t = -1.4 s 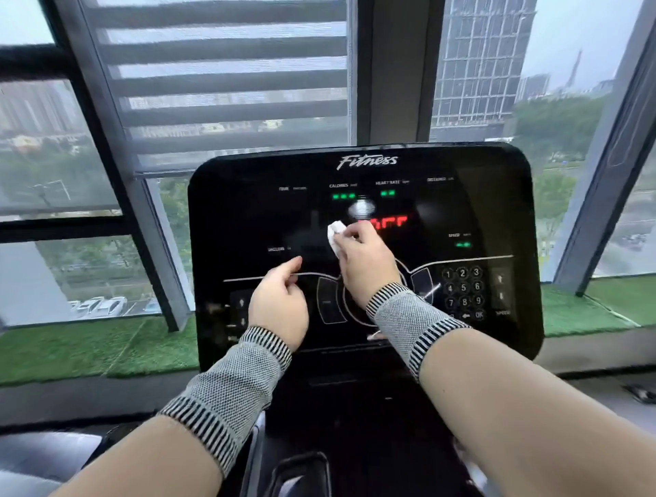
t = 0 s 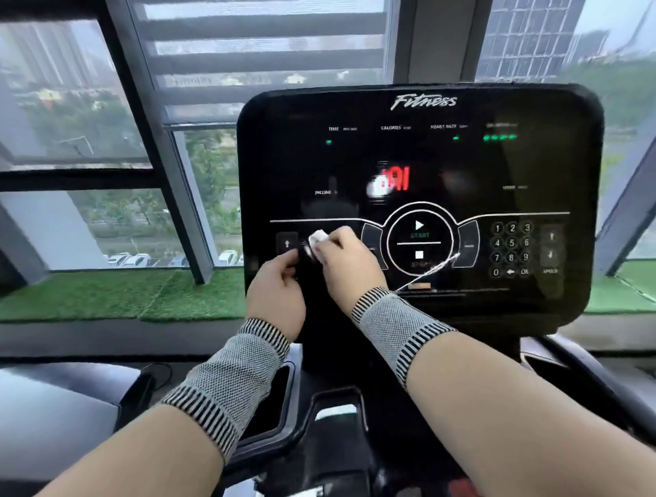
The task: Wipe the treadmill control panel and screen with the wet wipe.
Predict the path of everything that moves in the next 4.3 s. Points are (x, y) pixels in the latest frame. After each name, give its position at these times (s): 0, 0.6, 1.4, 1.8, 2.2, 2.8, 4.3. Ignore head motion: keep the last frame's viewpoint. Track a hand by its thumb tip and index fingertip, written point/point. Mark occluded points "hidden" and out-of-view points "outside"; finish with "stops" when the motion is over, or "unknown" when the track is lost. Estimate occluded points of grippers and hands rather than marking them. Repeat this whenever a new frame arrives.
white wet wipe: (317, 242) (555, 258) (274, 270) (369, 291) (508, 286) (575, 329) outside
left hand: (284, 276)/(296, 248) (471, 287)/(481, 258) (256, 316)/(268, 283) (355, 321)/(370, 289) (489, 317)/(500, 290) (546, 326)/(558, 299) outside
right hand: (320, 254)/(313, 241) (559, 260)/(558, 247) (271, 279)/(268, 273) (372, 299)/(366, 292) (510, 276)/(510, 280) (575, 327)/(580, 331) outside

